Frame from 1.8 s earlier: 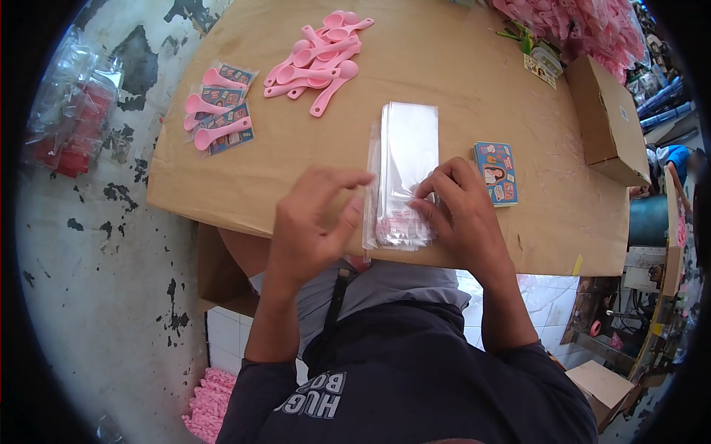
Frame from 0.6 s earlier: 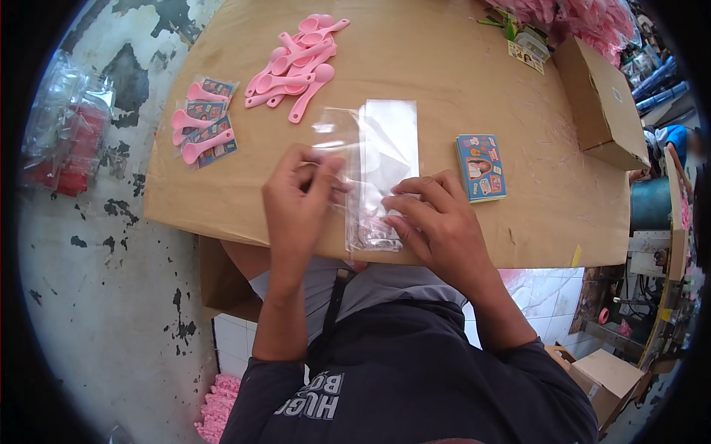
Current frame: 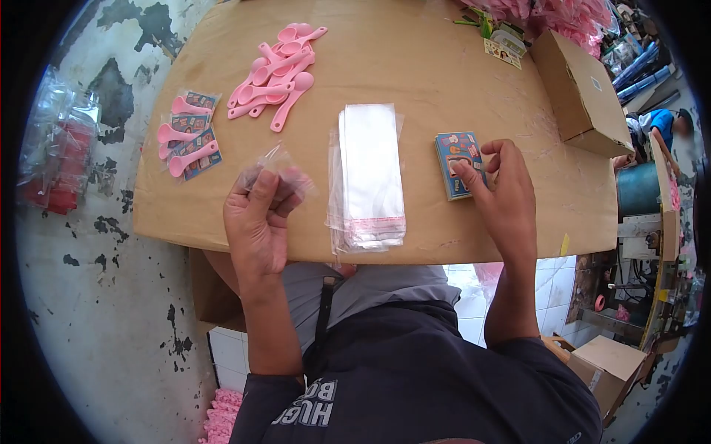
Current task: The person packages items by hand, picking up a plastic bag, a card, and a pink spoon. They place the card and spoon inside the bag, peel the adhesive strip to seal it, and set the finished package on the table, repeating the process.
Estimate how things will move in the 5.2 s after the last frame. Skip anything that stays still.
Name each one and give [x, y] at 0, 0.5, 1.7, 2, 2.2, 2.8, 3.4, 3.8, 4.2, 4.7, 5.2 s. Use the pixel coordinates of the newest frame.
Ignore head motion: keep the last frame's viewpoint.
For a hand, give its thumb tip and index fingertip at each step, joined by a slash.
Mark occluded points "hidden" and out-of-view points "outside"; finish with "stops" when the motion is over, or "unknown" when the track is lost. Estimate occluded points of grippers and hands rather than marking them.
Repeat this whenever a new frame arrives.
clear plastic bag: [278, 178] [310, 161] [337, 162] [343, 167] [361, 155] [377, 183] [368, 197] [370, 192] [330, 184] [261, 201] [256, 195]
blue printed card: [461, 163] [492, 140] [387, 195] [367, 173] [349, 163] [364, 181] [359, 195] [353, 182] [323, 179] [253, 196] [250, 193]
left hand: [263, 175]/[269, 161] [298, 154]/[306, 134] [338, 154]/[344, 128] [337, 161]/[345, 144] [365, 169]/[373, 152] [352, 151]/[332, 95] [341, 151]/[332, 88] [364, 157]/[368, 106] [322, 142]/[336, 119] [229, 166]/[244, 150] [230, 165]/[246, 149]
right hand: [467, 160]/[488, 159] [501, 143]/[499, 138] [395, 202]/[388, 193] [410, 181]/[405, 168] [399, 182]/[396, 169] [400, 190]/[385, 165] [393, 200]/[395, 198] [394, 197]/[409, 198] [387, 220]/[377, 208] [373, 90]/[366, 60] [253, 98]/[249, 70]

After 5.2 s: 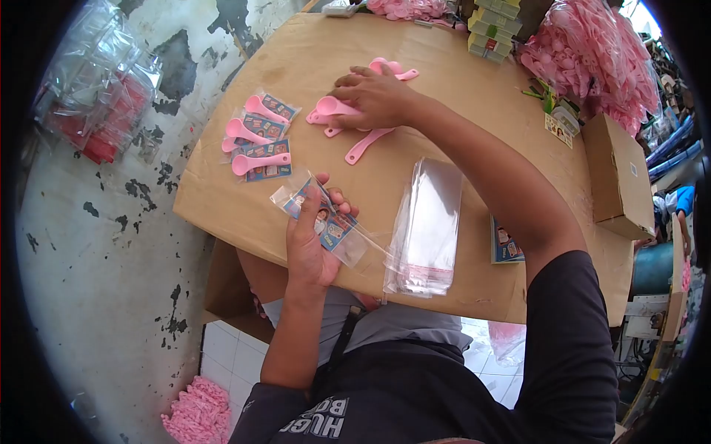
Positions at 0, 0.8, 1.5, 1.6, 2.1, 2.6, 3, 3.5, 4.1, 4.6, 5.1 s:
clear plastic bag: [324, 220] [328, 220] [328, 223] [331, 223] [350, 198] [407, 224] [433, 228] [408, 215] [393, 215] [489, 246] [446, 246]
blue printed card: [319, 215] [322, 214] [319, 216] [320, 217] [331, 192] [398, 215] [425, 220] [396, 207] [380, 203] [475, 244] [439, 263]
pink plastic spoon: [371, 140] [371, 140] [425, 140] [455, 165] [464, 236] [403, 212] [419, 205] [391, 195] [374, 193] [470, 241] [458, 234]
bunch of pink spoons: [358, 102] [450, 103] [473, 108] stops
left hand: [310, 186]/[325, 174] [313, 187]/[327, 175] [310, 190]/[324, 175] [312, 188]/[324, 172] [293, 170]/[310, 142] [361, 181]/[395, 160] [412, 183]/[435, 170] [381, 165]/[411, 148] [353, 166]/[379, 145] [406, 187]/[430, 166] [459, 236]/[458, 199]
right hand: [335, 123]/[334, 93] [434, 104]/[435, 77] [418, 117]/[399, 95] [473, 143]/[465, 127] [500, 250]/[505, 246] [448, 256]/[467, 235] [474, 259]/[480, 243] [468, 256]/[470, 219] [492, 228]/[500, 196] [490, 257]/[498, 225] [493, 230]/[521, 197]

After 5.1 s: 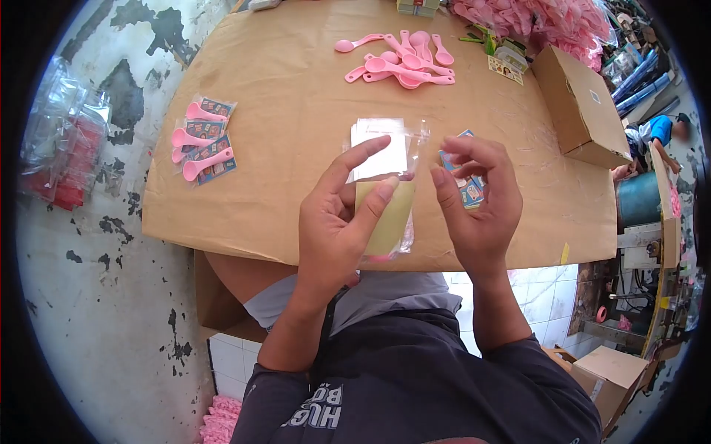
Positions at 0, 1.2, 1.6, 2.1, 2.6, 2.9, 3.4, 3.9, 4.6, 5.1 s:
clear plastic bag: [387, 198] [390, 209] [394, 208] [395, 215] [404, 227] [412, 208] [231, 146] [237, 145] stops
blue printed card: [383, 216] [388, 220] [394, 210] [395, 216] [405, 228] [413, 208] [233, 147] [239, 146] stops
pink plastic spoon: [398, 183] [396, 215] [396, 205] [397, 215] [411, 231] [415, 198] [230, 140] stops
clear plastic bag: hidden hidden hidden hidden hidden hidden [379, 185] [368, 197] [327, 181] [317, 163]
blue printed card: hidden hidden hidden hidden hidden hidden [468, 159] [468, 159] [474, 153] [383, 183]
left hand: [393, 182]/[389, 146] [393, 186]/[392, 173] [391, 185]/[391, 168] [364, 190]/[371, 174] [369, 209]/[371, 199] [403, 210]/[400, 174] [232, 166]/[222, 130] [331, 183]/[347, 200] [323, 177]/[335, 171] [321, 163]/[325, 143]
right hand: [434, 170]/[455, 128] [520, 158]/[525, 166] [429, 182]/[419, 168] [434, 182]/[423, 179] [445, 198]/[437, 198] [435, 203]/[454, 166] [393, 208]/[396, 181] [399, 209]/[399, 204] [480, 154]/[492, 153] [413, 185]/[405, 181]

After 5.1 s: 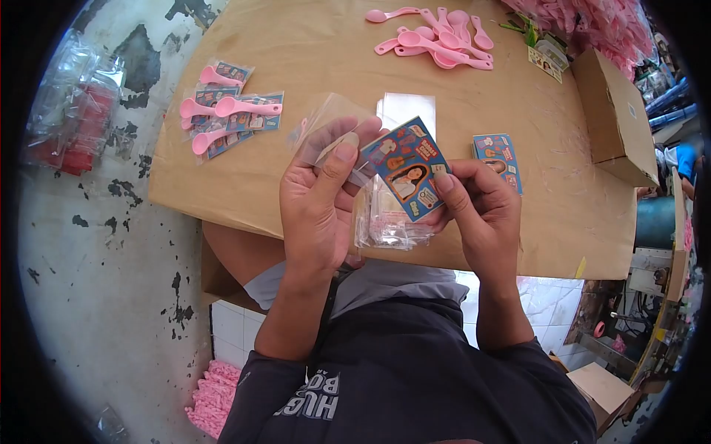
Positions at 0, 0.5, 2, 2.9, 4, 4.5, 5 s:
clear plastic bag: [337, 139] [359, 145] [423, 173] [432, 202] [403, 203] [306, 192] [312, 199]
blue printed card: [409, 169] [450, 181] [420, 170] [419, 200] [392, 199] [284, 183] [292, 193]
left hand: [341, 139]/[347, 118] [367, 136]/[371, 114] [425, 171]/[433, 151] [402, 154]/[375, 80] [413, 174]/[435, 141] [255, 141]/[274, 132] [268, 152]/[292, 143]
right hand: [443, 176]/[433, 170] [478, 193]/[469, 182] [458, 179]/[454, 171] [440, 202]/[441, 201] [429, 215]/[456, 207] [501, 162]/[504, 150] [475, 48]/[474, 41]

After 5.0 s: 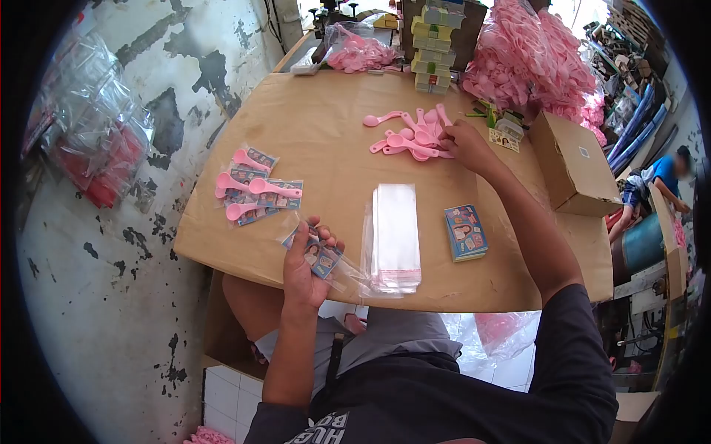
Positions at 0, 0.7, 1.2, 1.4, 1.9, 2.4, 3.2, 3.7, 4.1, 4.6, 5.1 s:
clear plastic bag: [328, 259] [306, 232] [343, 229] [362, 232] [398, 236] [394, 254] [417, 243] [426, 257] [426, 266] [415, 258] [414, 251]
blue printed card: [314, 252] [289, 226] [322, 218] [348, 223] [391, 230] [381, 233] [413, 263] [417, 278] [418, 285] [413, 270] [412, 258]
pink plastic spoon: [440, 135] [421, 259] [374, 258] [375, 243] [394, 233] [377, 234] [418, 240] [425, 257] [429, 266] [416, 249] [416, 241]
left hand: [298, 222]/[315, 217] [257, 204]/[276, 188] [298, 200]/[324, 186] [329, 201]/[356, 192] [378, 206]/[402, 200] [366, 202]/[398, 195] [416, 238]/[417, 220] [428, 256]/[421, 216] [425, 266]/[423, 221] [415, 246]/[416, 228] [408, 238]/[410, 224]
right hand: [444, 140]/[443, 134] [430, 269]/[431, 261] [409, 273]/[403, 259] [413, 262]/[413, 246] [425, 262]/[444, 228] [431, 245]/[422, 224] [427, 250]/[438, 214] [440, 228]/[439, 210] [442, 227]/[442, 213] [530, 203]/[534, 201] [434, 236]/[428, 227]

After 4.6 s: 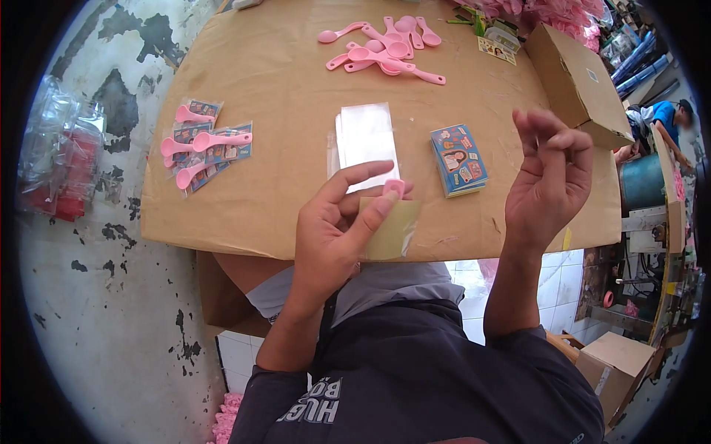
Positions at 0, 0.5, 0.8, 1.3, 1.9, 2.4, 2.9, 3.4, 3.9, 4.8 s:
clear plastic bag: [391, 211] [388, 201] [389, 205] [387, 221] [390, 216] [384, 195] [209, 148] [208, 175] stops
blue printed card: [389, 229] [386, 212] [389, 216] [388, 233] [391, 224] [384, 203] [212, 150] [209, 175] stops
pink plastic spoon: [392, 195] [390, 185] [392, 186] [386, 192] [388, 188] [380, 172] [208, 146] [206, 170] stops
clear plastic bag: hidden hidden hidden hidden hidden hidden [364, 175] [364, 175] [351, 196] [314, 162]
blue printed card: [459, 158] [459, 158] [459, 158] [459, 158] [459, 158] [459, 158] [459, 158] [459, 158] [459, 158] [477, 142]
left hand: [390, 193]/[390, 165] [380, 181]/[382, 160] [371, 184]/[374, 161] [346, 185]/[357, 179] [353, 193]/[360, 181] [370, 201]/[375, 168] [203, 171]/[195, 136] [339, 214]/[341, 190] [332, 183]/[360, 174] [309, 154]/[317, 138]
right hand: [549, 131]/[556, 130] [416, 175]/[407, 163] [415, 176]/[407, 162] [422, 184]/[406, 187] [429, 173]/[412, 182] [395, 185]/[415, 118] [421, 183]/[427, 155] [377, 199]/[381, 184] [373, 215]/[375, 202] [481, 140]/[489, 144]

